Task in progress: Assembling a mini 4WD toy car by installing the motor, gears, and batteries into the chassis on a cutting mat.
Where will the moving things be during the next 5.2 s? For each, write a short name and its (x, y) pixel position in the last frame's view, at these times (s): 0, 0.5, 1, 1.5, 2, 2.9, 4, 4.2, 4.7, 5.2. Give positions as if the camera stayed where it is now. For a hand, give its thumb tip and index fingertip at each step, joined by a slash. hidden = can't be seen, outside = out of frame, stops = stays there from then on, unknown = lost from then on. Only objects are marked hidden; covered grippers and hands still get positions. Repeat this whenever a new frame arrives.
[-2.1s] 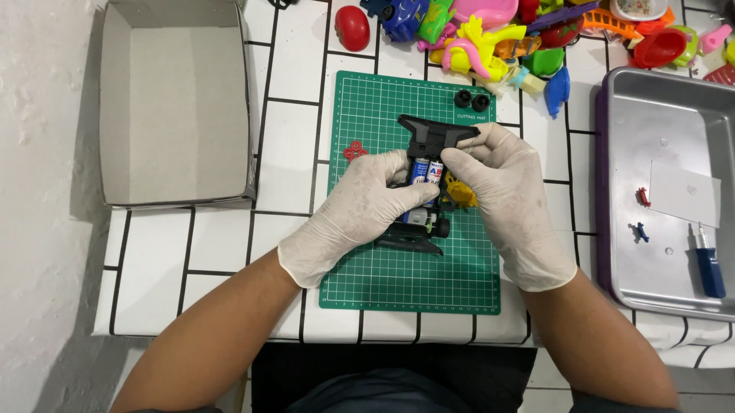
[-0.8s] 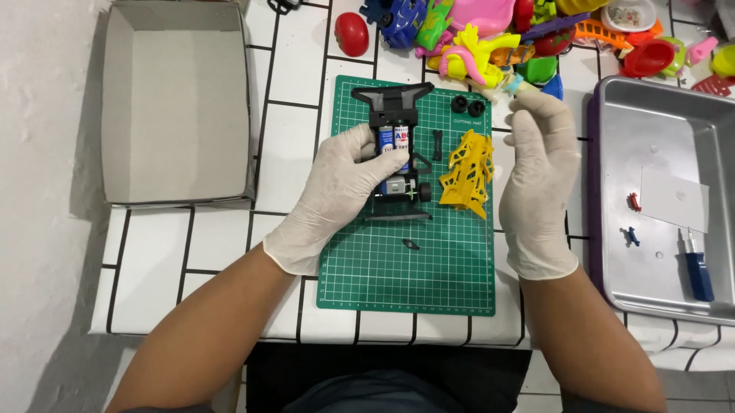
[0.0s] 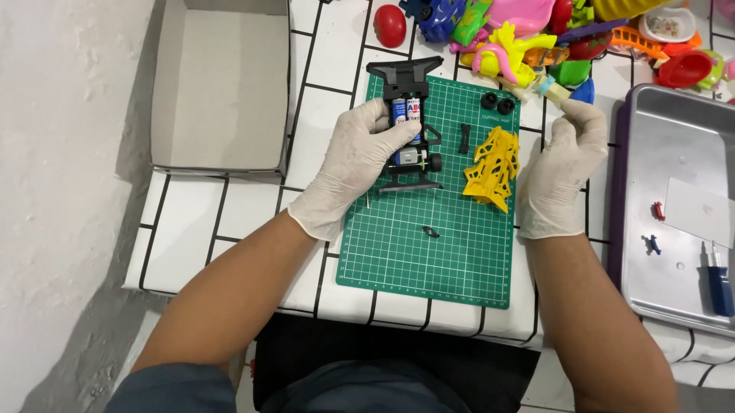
black toy car chassis: (407, 128) (427, 161) (425, 167) (422, 169) (422, 168) (423, 163) (437, 148) (437, 152) (439, 159) (446, 176)
blue and white AA battery: (413, 118) (434, 151) (431, 157) (427, 159) (427, 159) (429, 155) (443, 146) (444, 151) (446, 156) (454, 169)
blue and white AA battery: (400, 117) (423, 149) (420, 155) (416, 159) (416, 159) (417, 152) (430, 141) (430, 149) (431, 153) (440, 167)
left hand: (419, 126)/(417, 113) (448, 159)/(420, 136) (435, 162)/(399, 144) (398, 114)/(389, 117) (409, 144)/(397, 149) (402, 155)/(402, 162) (430, 135)/(430, 125) (429, 138)/(445, 143) (453, 161)/(460, 150) (468, 179)/(465, 172)
right hand: (562, 125)/(564, 105) (553, 122)/(556, 102) (552, 117)/(553, 99) (547, 118)/(546, 98) (452, 160)/(455, 158) (447, 168)/(446, 166) (451, 162)/(453, 165) (456, 158)/(457, 162) (469, 148)/(460, 124) (459, 146)/(449, 141)

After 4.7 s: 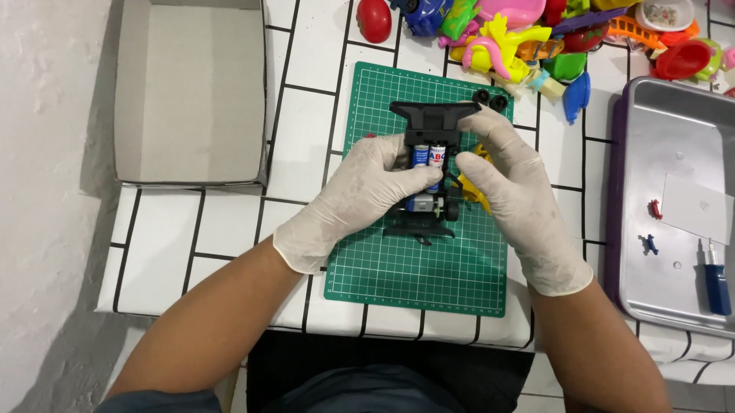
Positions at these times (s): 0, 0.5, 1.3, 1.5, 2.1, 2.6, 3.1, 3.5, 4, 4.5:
black toy car chassis: (427, 170) (435, 187) (425, 167) (431, 167) (430, 153) (439, 154) (442, 157) (438, 155) (415, 145) (409, 150)
blue and white AA battery: (435, 165) (445, 180) (433, 158) (438, 160) (494, 151) (488, 166) (483, 177) (495, 159) hidden hidden
blue and white AA battery: (419, 163) (428, 178) (421, 154) (426, 159) (424, 150) (435, 152) (440, 160) (466, 148) (686, 181) (663, 246)
left hand: (442, 172)/(450, 158) (459, 191)/(456, 182) (449, 158)/(447, 153) (447, 161)/(452, 151) (442, 150)/(449, 128) (445, 160)/(449, 127) (455, 162)/(459, 128) (447, 151)/(452, 119) (407, 127)/(432, 121) (403, 129)/(424, 128)
right hand: (459, 159)/(450, 131) (449, 153)/(439, 148) (436, 169)/(440, 134) (439, 168)/(442, 134) (486, 150)/(496, 136) (419, 179)/(442, 165) (431, 178)/(444, 176) (464, 162)/(470, 163) (711, 162)/(693, 135) (664, 257)/(657, 243)

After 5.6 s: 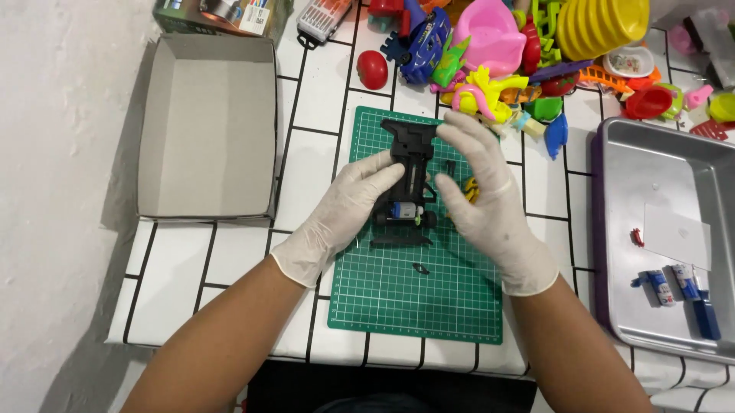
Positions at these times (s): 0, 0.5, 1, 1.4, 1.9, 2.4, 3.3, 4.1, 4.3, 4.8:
black toy car chassis: (405, 186) (415, 187) (415, 190) (417, 197) (418, 199) (419, 192) (406, 198) stops
small black plastic clip: (450, 169) (450, 169) (450, 169) (450, 169) (450, 169) (450, 169) (450, 169) (450, 169) (448, 165) (422, 173)
left hand: (403, 164)/(423, 150) (424, 173)/(433, 156) (424, 176)/(432, 155) (424, 181)/(430, 160) (424, 182)/(427, 165) (408, 151)/(425, 147) (354, 139)/(369, 117) (350, 136)/(369, 134) (357, 139)/(376, 139) (415, 178)/(422, 152)
right hand: (437, 171)/(440, 127) (438, 175)/(435, 140) (429, 175)/(434, 143) (432, 178)/(434, 153) (436, 174)/(437, 156) (439, 172)/(441, 156) (433, 167)/(432, 156) (442, 172)/(460, 186) (448, 171)/(458, 185) (427, 180)/(437, 177)

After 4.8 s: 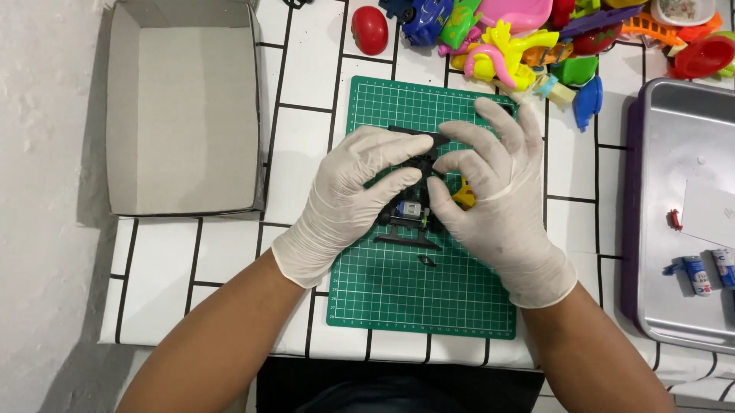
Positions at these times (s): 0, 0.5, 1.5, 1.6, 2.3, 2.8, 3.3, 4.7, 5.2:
small black plastic clip: (427, 163) (423, 168) (408, 169) (409, 171) (417, 177) (419, 175) (423, 179) (416, 177) (416, 180)
left hand: (418, 172)/(426, 142) (415, 172)/(421, 160) (397, 166)/(404, 164) (399, 168)/(404, 166) (411, 172)/(411, 169) (415, 175)/(411, 164) (421, 184)/(413, 167) (408, 188)/(410, 169) (411, 193)/(408, 174)
right hand: (433, 171)/(444, 169) (429, 174)/(435, 158) (419, 177)/(422, 167) (420, 176)/(421, 168) (449, 178)/(439, 167) (430, 185)/(429, 169) (440, 189)/(431, 175) (425, 187)/(420, 173) (427, 188)/(420, 173)

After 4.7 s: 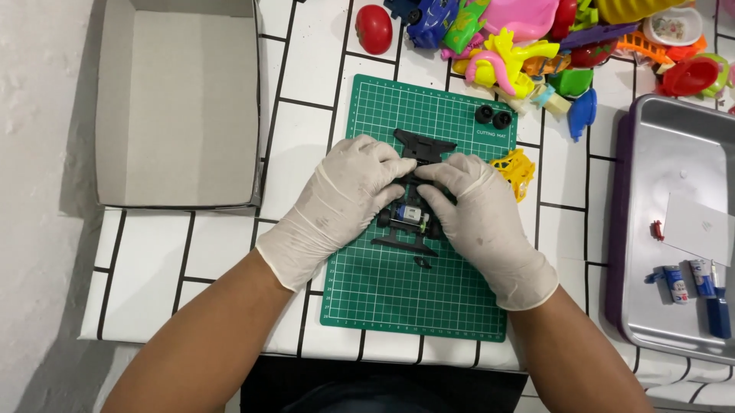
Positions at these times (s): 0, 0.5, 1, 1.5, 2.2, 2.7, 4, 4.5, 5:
black toy car chassis: (413, 193) (414, 194) (415, 193) (418, 191) (418, 192) (418, 192) (421, 207) stops
left hand: (405, 190)/(409, 171) (408, 195)/(407, 176) (411, 184)/(409, 176) (411, 180)/(412, 172) (413, 183)/(412, 173) (411, 177)/(411, 165) (334, 118)/(340, 158) (369, 136)/(370, 158) (348, 211)/(351, 212)
right hand: (423, 189)/(419, 176) (425, 191)/(418, 175) (427, 189)/(424, 177) (440, 194)/(431, 166) (470, 175)/(457, 160) (570, 133)/(557, 126) (504, 149)/(496, 139) (529, 143)/(523, 137) (551, 146)/(546, 137)

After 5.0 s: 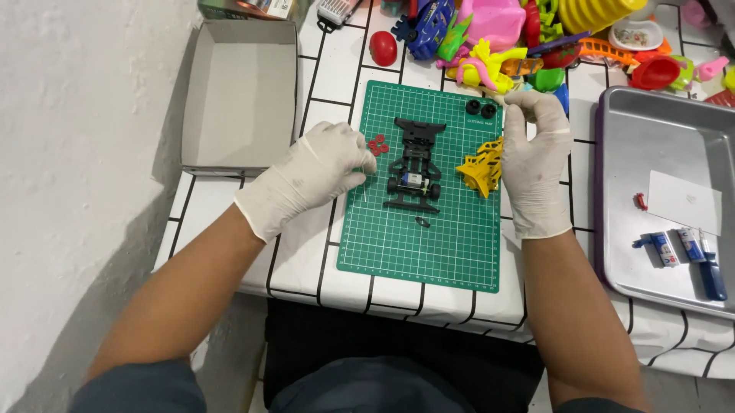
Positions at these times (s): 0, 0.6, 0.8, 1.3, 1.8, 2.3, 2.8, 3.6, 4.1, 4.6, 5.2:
thin metal axle: (365, 190) hidden hidden hidden (462, 108) (560, 83) (509, 97) (429, 160) (430, 156) (431, 155) (434, 161)
black toy wheel: (473, 107) (473, 107) (473, 107) (473, 107) (473, 107) (474, 107) (450, 93) (414, 130) (417, 135) (418, 137) (423, 141)
left hand: (360, 174)/(362, 173) (363, 176)/(358, 173) (361, 175)/(355, 178) (373, 160)/(367, 167) (462, 110)/(468, 106) (480, 109)/(474, 95) (463, 110)/(461, 84) (429, 131)/(426, 108) (432, 134)/(426, 111) (436, 140)/(429, 114) (433, 149)/(432, 120)
right hand: (514, 106)/(507, 97) (512, 108)/(503, 99) (511, 109)/(502, 99) (510, 108)/(503, 99) (459, 121)/(467, 107) (547, 93)/(550, 84) (517, 109)/(506, 99) (442, 145)/(434, 136) (440, 142)/(433, 132) (442, 142)/(434, 132) (446, 144)/(438, 139)

